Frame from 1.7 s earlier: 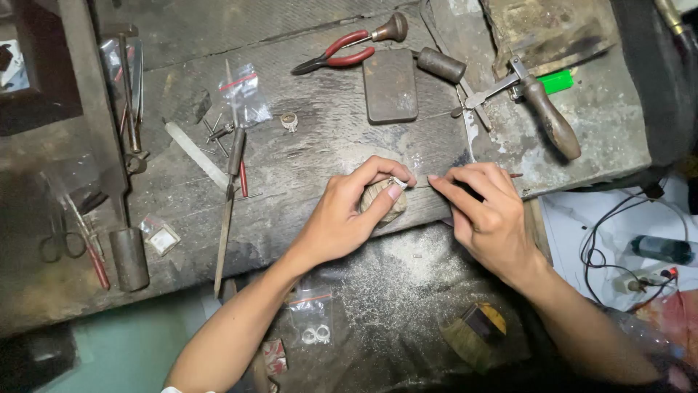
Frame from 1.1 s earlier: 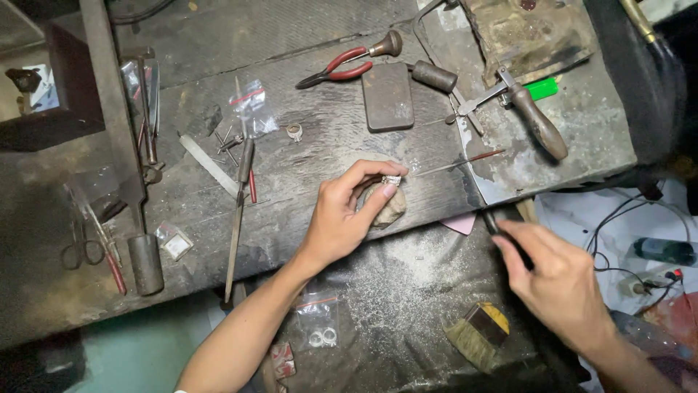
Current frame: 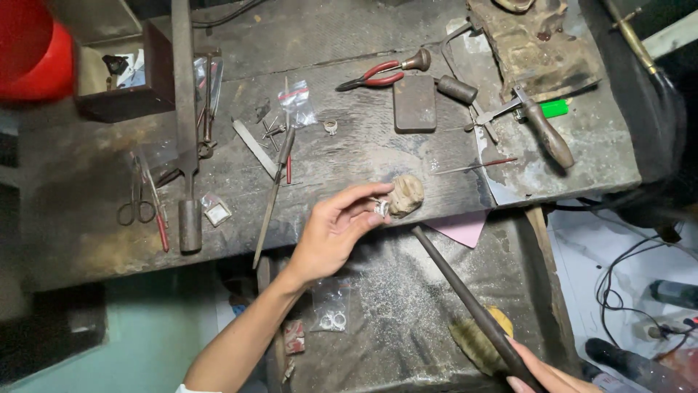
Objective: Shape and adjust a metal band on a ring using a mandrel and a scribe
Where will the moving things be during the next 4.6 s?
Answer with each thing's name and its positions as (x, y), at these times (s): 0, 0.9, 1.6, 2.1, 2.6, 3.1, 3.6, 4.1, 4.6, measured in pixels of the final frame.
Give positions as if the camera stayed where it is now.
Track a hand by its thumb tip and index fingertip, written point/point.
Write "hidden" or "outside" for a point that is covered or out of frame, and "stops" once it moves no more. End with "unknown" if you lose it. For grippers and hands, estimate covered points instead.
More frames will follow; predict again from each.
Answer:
silver ring with patterned band: (382, 207) (388, 231) (401, 250) (402, 247) (403, 239) (401, 241) (402, 234) stops
tapered steel ring mandrel: (480, 314) (456, 300) (418, 266) (415, 262) (413, 254) (418, 268) (415, 260) stops
left hand: (383, 220)/(390, 189) (385, 242)/(381, 195) (396, 258)/(394, 212) (398, 258)/(398, 218) (403, 248)/(415, 233) (394, 239)/(415, 235) (399, 234)/(416, 234) (398, 241)/(412, 242) (398, 236)/(403, 254)
right hand: (515, 382)/(514, 329) (488, 351)/(489, 308) (445, 318)/(439, 285) (436, 308)/(429, 274) (434, 300)/(423, 276) (450, 295)/(410, 278) (441, 290)/(410, 262) (431, 298)/(413, 263) (422, 294)/(408, 257)

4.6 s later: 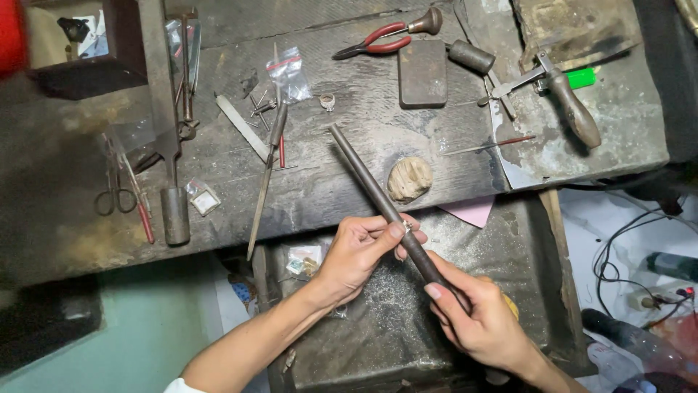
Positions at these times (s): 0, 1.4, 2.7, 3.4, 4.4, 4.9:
silver ring with patterned band: (405, 227) (410, 238) (371, 204) (369, 209) (418, 194) (416, 186)
tapered steel ring mandrel: (418, 253) (447, 243) (435, 134) (432, 140) (481, 129) (474, 118)
left hand: (405, 227)/(410, 246) (409, 254)/(402, 223) (365, 218)/(374, 209) (364, 224)/(372, 209) (417, 208)/(421, 199) (415, 199)/(417, 199)
right hand: (431, 289)/(415, 249) (486, 267)/(451, 243) (406, 241)/(410, 241) (396, 229)/(398, 232) (489, 152)/(483, 151) (481, 149)/(468, 150)

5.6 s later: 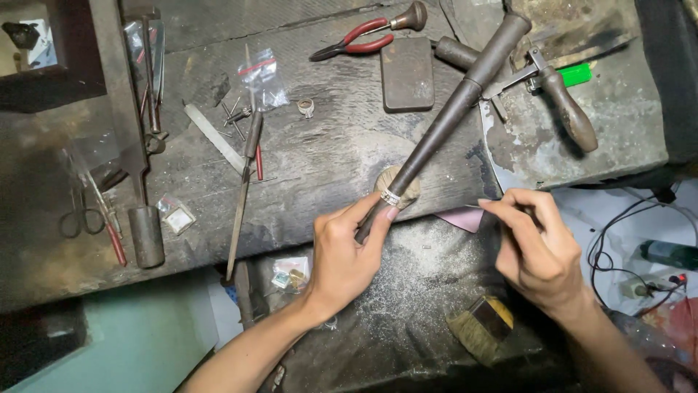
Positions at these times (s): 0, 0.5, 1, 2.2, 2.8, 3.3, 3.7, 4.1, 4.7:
silver ring with patterned band: (390, 198) (401, 228) (392, 224) (361, 216) (348, 207) (350, 206) (383, 220) (389, 209) (388, 207)
tapered steel ring mandrel: (447, 122) (459, 150) (446, 142) (397, 132) (376, 119) (379, 120) (429, 138) (432, 132) (433, 126)
thin needle file with red handle: (510, 207) (479, 211) (344, 300) (450, 219) (426, 209) (416, 209) (497, 208) (497, 221) (491, 209)
left hand: (390, 210)/(389, 191) (401, 241)/(399, 218) (392, 239)/(385, 225) (363, 230)/(373, 219) (348, 222)/(351, 205) (351, 220)/(352, 204) (384, 235)/(383, 221) (389, 224)/(391, 212) (390, 217)/(382, 195)
right hand: (512, 217)/(488, 201) (487, 221)/(475, 208) (360, 258)/(340, 246) (452, 214)/(427, 207) (404, 199)/(391, 200) (398, 207)/(386, 200) (492, 193)/(471, 176) (485, 206)/(470, 189) (483, 202)/(466, 194)

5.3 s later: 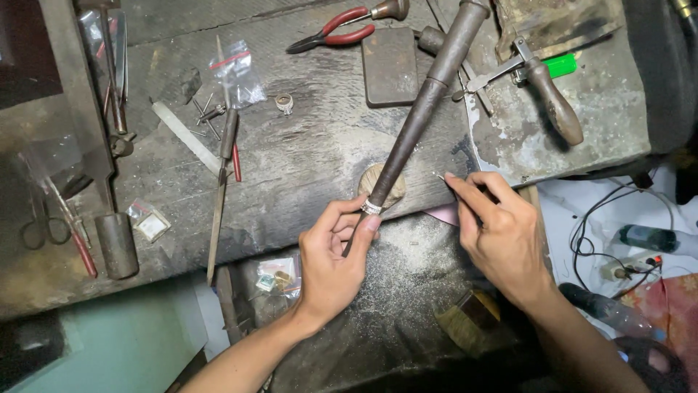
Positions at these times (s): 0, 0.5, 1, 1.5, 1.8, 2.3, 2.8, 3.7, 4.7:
thin needle file with red handle: (472, 198) (473, 199) (473, 200) (479, 204) (444, 227) (422, 222) (422, 222) (446, 211) (471, 191)
right hand: (465, 195)/(446, 184) (465, 194)/(446, 186) (467, 195)/(446, 186) (470, 200)/(449, 189) (430, 223)/(414, 211) (404, 219)/(389, 215) (404, 219)/(385, 217) (436, 211)/(412, 200) (458, 188)/(442, 181)

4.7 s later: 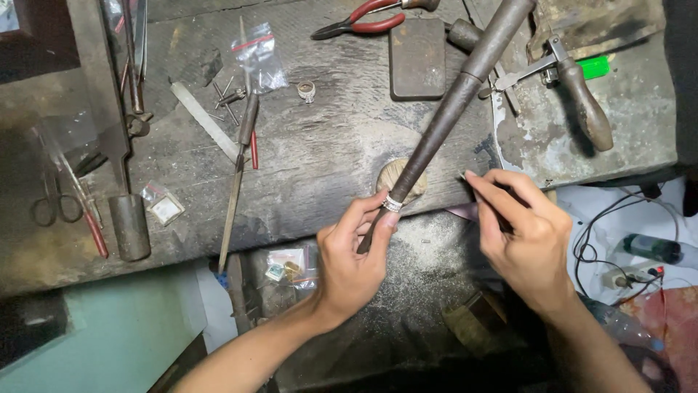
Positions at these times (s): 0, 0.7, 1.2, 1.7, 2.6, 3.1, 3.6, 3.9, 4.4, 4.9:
tapered steel ring mandrel: (448, 114) (438, 113) stops
thin needle file with red handle: (496, 194) (434, 202) (433, 196) (451, 188) (490, 172) (506, 168) (500, 162) (500, 154) stops
scribe with round wooden knob handle: (421, 2) (421, 2) (421, 2) (421, 2) (421, 2) (421, 2) (421, 2) (421, 2) (421, 2) outside
right hand: (482, 190)/(467, 183) (443, 229)/(398, 193) (438, 220)/(385, 186) (437, 219)/(390, 188) (476, 191)/(453, 167) (491, 188)/(464, 167) (496, 178)/(463, 163) (515, 101)/(523, 112) (474, 43)/outside outside

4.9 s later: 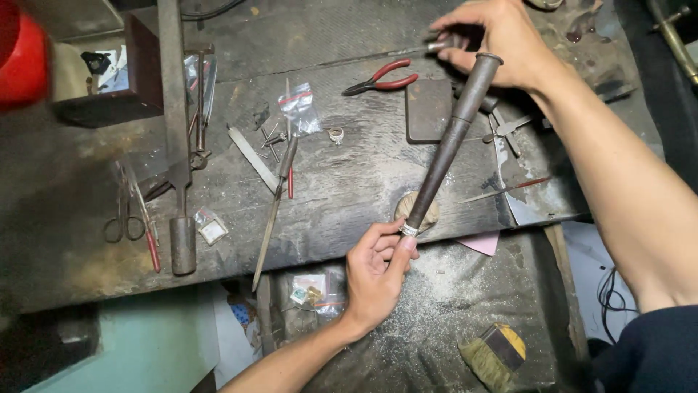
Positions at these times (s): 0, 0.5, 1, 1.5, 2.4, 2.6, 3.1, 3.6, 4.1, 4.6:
scribe with round wooden knob handle: (447, 44) (554, 216) (479, 273) (522, 274) (530, 272) (523, 274) (505, 274) (470, 266) (455, 256) (455, 254)
right hand: (446, 54)/(432, 30) (548, 214)/(535, 200) (457, 265)/(448, 254) (504, 277)/(500, 273) (514, 283)/(509, 280) (535, 275)/(492, 279) (461, 272)/(491, 293) (440, 247)/(429, 234) (429, 238)/(418, 234) (430, 238)/(418, 234)

